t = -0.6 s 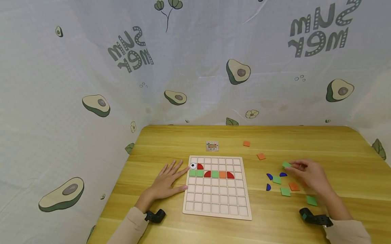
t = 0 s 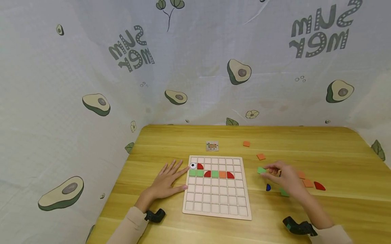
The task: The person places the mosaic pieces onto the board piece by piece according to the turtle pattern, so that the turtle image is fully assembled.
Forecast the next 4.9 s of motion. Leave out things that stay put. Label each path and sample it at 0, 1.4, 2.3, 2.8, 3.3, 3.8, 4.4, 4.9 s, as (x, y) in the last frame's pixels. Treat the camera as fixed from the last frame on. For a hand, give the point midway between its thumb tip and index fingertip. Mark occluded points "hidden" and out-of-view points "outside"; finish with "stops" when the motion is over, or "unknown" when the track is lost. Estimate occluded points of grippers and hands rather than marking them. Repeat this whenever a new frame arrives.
green square tile: (262, 171) (202, 178) (199, 180) stops
right hand: (271, 174) (209, 181) (206, 182) (211, 177) (233, 166) (256, 157) (267, 156) (269, 157)

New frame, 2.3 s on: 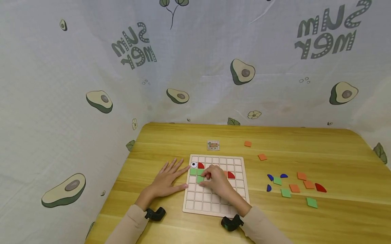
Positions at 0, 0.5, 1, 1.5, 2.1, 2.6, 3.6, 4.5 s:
orange square tile: (263, 157) (263, 157) (263, 157) (263, 157) (262, 157) (263, 157) (261, 157) (241, 160)
right hand: (207, 182) (212, 177) (234, 167) (257, 158) (269, 157) (271, 158) (271, 159) (251, 163)

